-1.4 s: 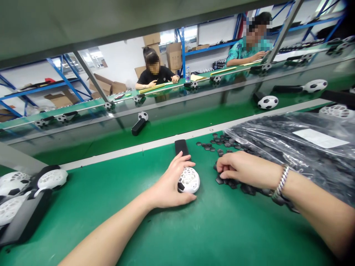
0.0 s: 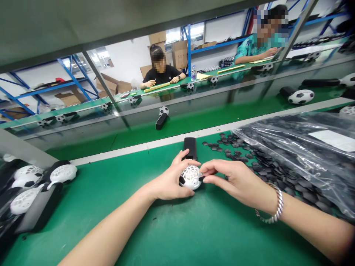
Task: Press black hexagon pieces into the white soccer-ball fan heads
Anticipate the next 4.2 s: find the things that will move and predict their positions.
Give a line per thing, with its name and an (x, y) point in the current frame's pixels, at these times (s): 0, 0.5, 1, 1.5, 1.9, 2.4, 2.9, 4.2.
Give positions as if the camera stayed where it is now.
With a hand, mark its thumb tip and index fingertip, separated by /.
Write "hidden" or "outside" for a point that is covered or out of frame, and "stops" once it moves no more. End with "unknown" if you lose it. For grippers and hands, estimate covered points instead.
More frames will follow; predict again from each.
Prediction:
black hexagon piece: (201, 178) (197, 182) (196, 182) (196, 182) (195, 182) (194, 181) hidden hidden
left hand: (193, 196)/(201, 166) (204, 196)/(202, 168) (203, 195)/(201, 167) (199, 193)/(202, 167) (200, 194)/(202, 168) (202, 194)/(201, 168) (196, 187)/(198, 164) (198, 187)/(195, 164)
right hand: (205, 176)/(199, 177) (197, 181)/(200, 185) (197, 180)/(198, 182) (195, 183)/(201, 180) (195, 185)/(202, 178) (194, 180)/(201, 178) (212, 158)/(216, 160) (199, 176)/(197, 179)

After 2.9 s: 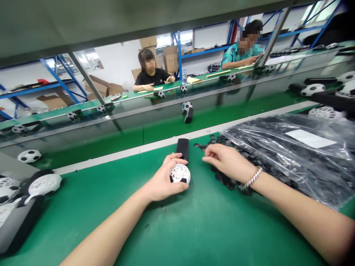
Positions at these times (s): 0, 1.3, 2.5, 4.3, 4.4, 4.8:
soccer-ball fan with black handle: (180, 172) (183, 172) (185, 175) (148, 135) stops
soccer-ball fan with black handle: (36, 194) (36, 194) (36, 194) (91, 173) (121, 171) (176, 172)
left hand: (188, 190)/(189, 167) (190, 190)/(187, 167) (191, 191)/(188, 168) (114, 175)/(107, 154) (141, 174)/(135, 151) (186, 188)/(179, 153)
right hand: (202, 160)/(206, 162) (190, 178)/(189, 182) (188, 182)/(193, 183) unknown

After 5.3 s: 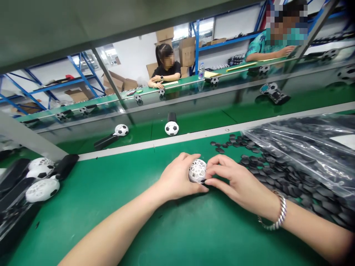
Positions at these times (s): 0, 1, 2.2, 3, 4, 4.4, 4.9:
soccer-ball fan with black handle: (196, 171) (199, 173) (202, 173) (206, 174) (202, 171) stops
left hand: (209, 192)/(201, 155) (195, 189)/(200, 160) (213, 186)/(205, 164) (204, 193)/(210, 166) (205, 189)/(209, 165) (203, 187)/(209, 166) (201, 188)/(208, 166)
right hand: (209, 178)/(208, 183) (230, 165)/(231, 165) (210, 179)/(213, 177) (244, 161)/(238, 165) (218, 164)/(214, 164) (211, 165)/(207, 161) (231, 162)/(225, 165)

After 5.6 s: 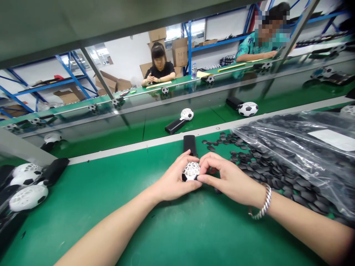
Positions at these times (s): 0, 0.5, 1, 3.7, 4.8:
soccer-ball fan with black handle: (191, 170) (192, 170) (189, 172) (213, 115) (213, 115)
soccer-ball fan with black handle: hidden hidden hidden (149, 184) (189, 168)
black hexagon piece: (217, 190) (216, 188) (204, 179) hidden hidden
left hand: (201, 185)/(202, 163) (204, 190)/(201, 165) (190, 190)/(197, 167) (153, 206)/(149, 177) (198, 184)/(194, 154)
right hand: (200, 176)/(204, 179) (213, 190)/(215, 183) (205, 180)/(204, 183) (211, 160)/(212, 159) (195, 178)/(199, 182)

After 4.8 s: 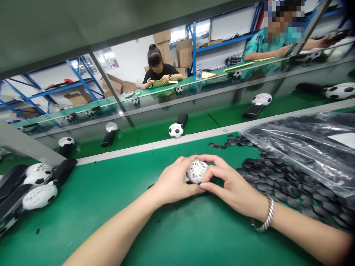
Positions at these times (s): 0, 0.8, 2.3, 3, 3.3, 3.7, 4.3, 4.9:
black hexagon piece: hidden hidden (206, 172) (197, 180) (197, 181) hidden hidden hidden
left hand: (206, 189)/(201, 158) (204, 187)/(198, 158) (181, 178)/(196, 157) (202, 188)/(197, 159) (204, 190)/(199, 162) (199, 193)/(198, 161) (197, 196)/(202, 167) (205, 191)/(205, 168)
right hand: (203, 183)/(207, 187) (201, 181)/(198, 162) (210, 173)/(209, 178) (198, 179)/(199, 168) (199, 173)/(196, 163) (227, 152)/(222, 155) (207, 181)/(207, 188) (201, 180)/(204, 179)

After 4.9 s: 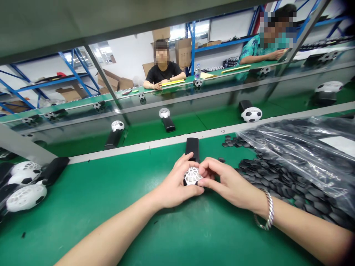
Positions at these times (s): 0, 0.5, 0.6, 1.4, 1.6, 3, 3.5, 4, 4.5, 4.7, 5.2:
soccer-ball fan with black handle: (192, 174) (197, 174) (194, 170) (190, 172) (188, 171) (194, 118) stops
soccer-ball fan with black handle: (166, 117) (166, 117) (166, 117) (166, 117) (166, 117) (198, 107) (186, 164) (194, 172) (191, 171) (192, 176) (192, 177)
left hand: (203, 192)/(203, 169) (201, 193)/(198, 168) (195, 189)/(197, 165) (194, 189)/(194, 166) (197, 183)/(193, 166) (190, 131)/(182, 125) (194, 174)/(192, 159) (185, 183)/(190, 153) (187, 185)/(190, 154) (188, 189)/(192, 158) (202, 195)/(195, 158)
right hand: (199, 180)/(201, 180) (221, 158)/(218, 159) (222, 159)/(222, 164) (198, 176)/(198, 180) (196, 175)/(196, 178) (206, 125)/(209, 118) (229, 140)/(225, 140) (226, 163)/(224, 166) (217, 152)/(220, 152) (213, 162)/(212, 164) (204, 185)/(204, 189)

